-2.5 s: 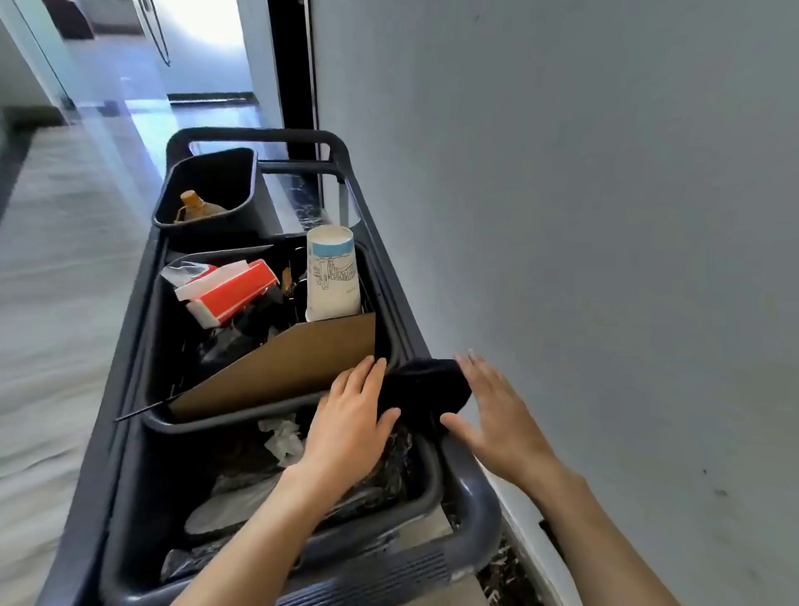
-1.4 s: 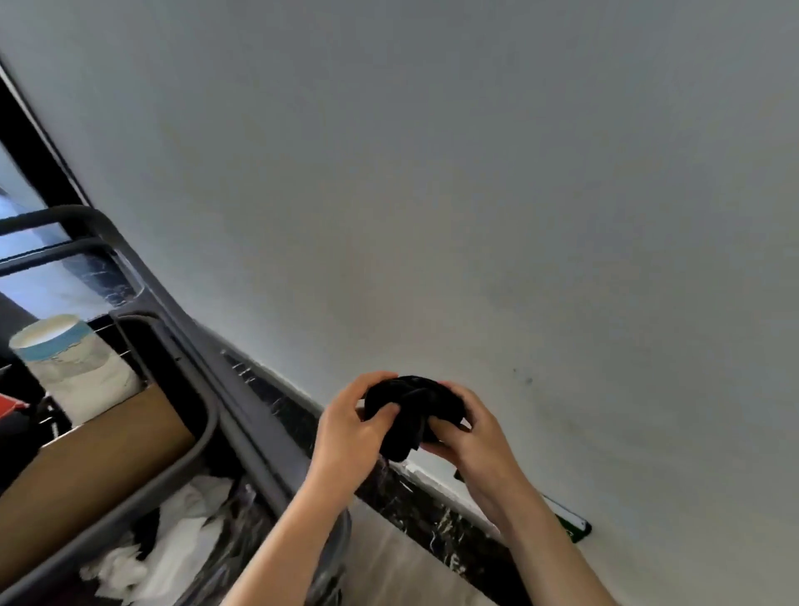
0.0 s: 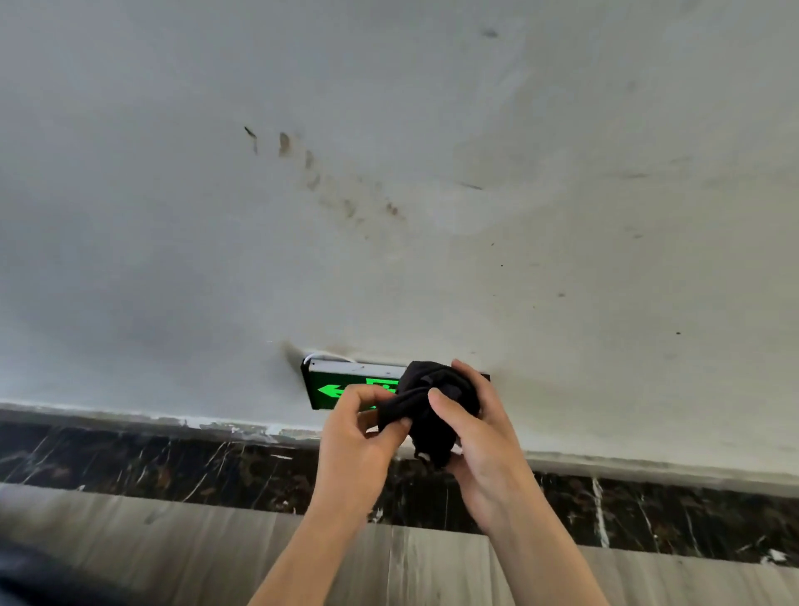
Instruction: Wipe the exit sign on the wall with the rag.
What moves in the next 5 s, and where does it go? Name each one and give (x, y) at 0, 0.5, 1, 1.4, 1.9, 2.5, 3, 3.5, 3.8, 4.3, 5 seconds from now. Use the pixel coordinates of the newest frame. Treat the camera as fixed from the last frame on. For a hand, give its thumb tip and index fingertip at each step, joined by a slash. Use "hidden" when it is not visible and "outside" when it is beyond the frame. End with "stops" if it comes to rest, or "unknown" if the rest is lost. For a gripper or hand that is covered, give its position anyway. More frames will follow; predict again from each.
black cloth rag: (432, 405) (433, 405) (424, 406) (387, 378) (316, 365) (322, 370) (359, 373) (420, 380) (446, 380) (445, 396) (505, 419)
left hand: (407, 423)/(399, 405) (357, 327)/(358, 297) (367, 242)/(381, 194) stops
right hand: (430, 396)/(448, 362) (438, 411)/(440, 380) (431, 402)/(426, 375) (376, 386)/(387, 356) (328, 379)/(318, 359) (333, 399)/(334, 371) (370, 394)/(373, 376) (421, 403)/(426, 382) (448, 398)/(454, 379) (446, 422)/(446, 395) (513, 417)/(511, 399)

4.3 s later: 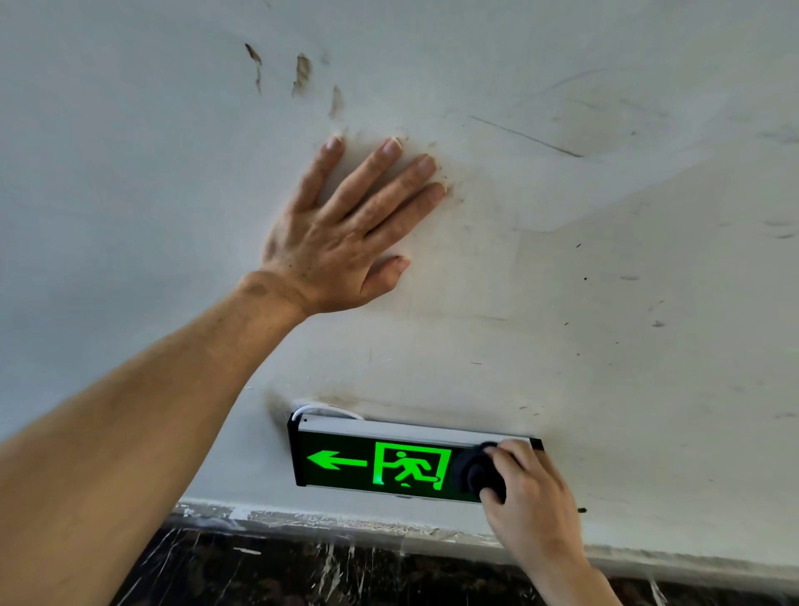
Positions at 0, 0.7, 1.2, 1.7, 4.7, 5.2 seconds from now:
black cloth rag: (484, 470) (571, 506) (548, 463) (538, 486) hidden (398, 545)
right hand: (487, 509)/(487, 468) (582, 503)/(581, 476) (525, 449)/(551, 436) (535, 472)/(544, 466) unknown

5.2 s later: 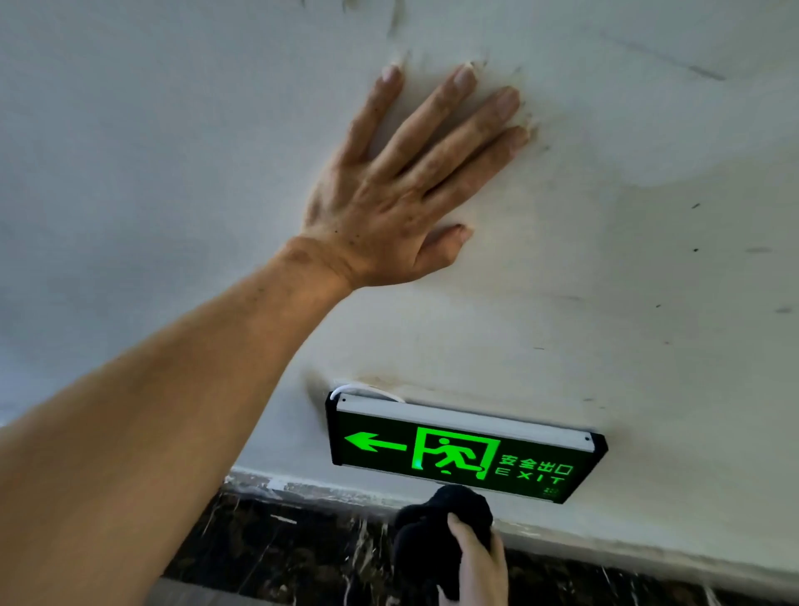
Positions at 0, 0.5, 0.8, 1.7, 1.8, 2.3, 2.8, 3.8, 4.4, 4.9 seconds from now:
black cloth rag: (439, 535) (578, 497) (556, 482) (384, 446) (367, 443) (327, 453) (332, 471) (451, 498) (499, 498) (542, 498)
right hand: (447, 519)/(463, 519) (583, 471)/(615, 478) (559, 457)/(585, 452) (373, 424)/(385, 423) (354, 421)/(365, 424) (320, 424)/(328, 431) (323, 441)/(328, 452) (443, 478)/(451, 476) unknown

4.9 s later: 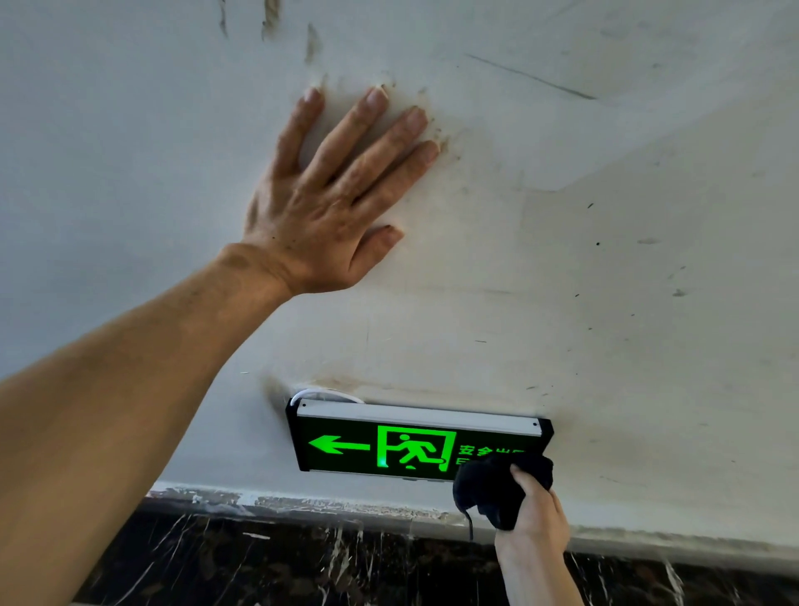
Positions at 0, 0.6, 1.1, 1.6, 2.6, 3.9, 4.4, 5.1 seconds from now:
black cloth rag: (498, 485) (525, 498) (536, 539) (454, 527) (254, 402) (286, 457) (301, 492) (350, 550)
left hand: (397, 208)/(415, 122) (405, 244)/(416, 128) (509, 496)/(514, 422) (433, 510)/(443, 446) (246, 410)/(223, 384) (279, 474)/(295, 452) (289, 513)/(294, 493) (339, 570)/(351, 509)
right hand: (512, 461)/(526, 461) (532, 472)/(539, 457) (535, 501)/(537, 483) (470, 472)/(471, 447) (416, 257)/(426, 187) (417, 257)/(428, 185) (415, 257)/(426, 185) (424, 275)/(434, 188)

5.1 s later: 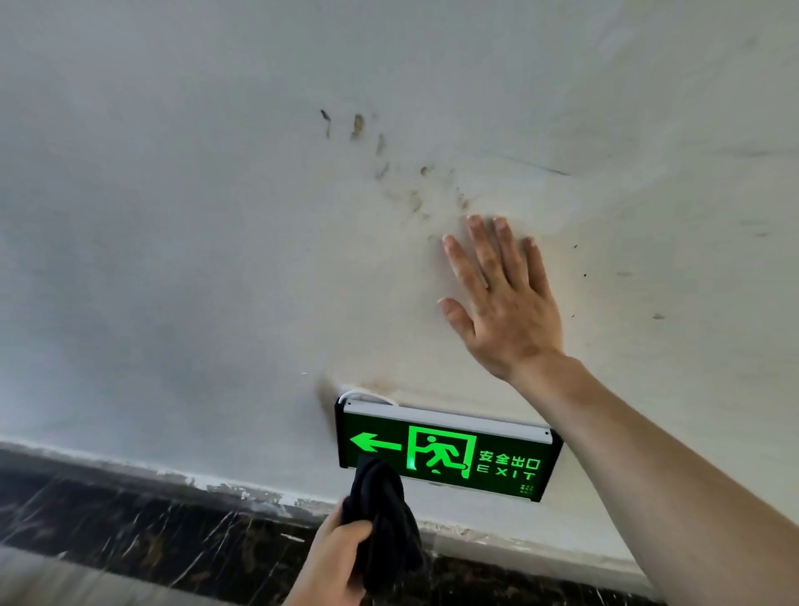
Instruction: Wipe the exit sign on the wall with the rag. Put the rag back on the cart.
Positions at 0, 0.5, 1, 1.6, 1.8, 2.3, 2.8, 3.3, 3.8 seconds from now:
black cloth rag: (383, 522) (434, 468) (490, 400) hidden hidden hidden hidden hidden hidden
left hand: (373, 539)/(385, 491) (434, 461)/(442, 431) (480, 396)/(467, 385) unknown
right hand: (450, 295)/(459, 232) (474, 446)/(477, 377) (528, 412)/(529, 383) unknown

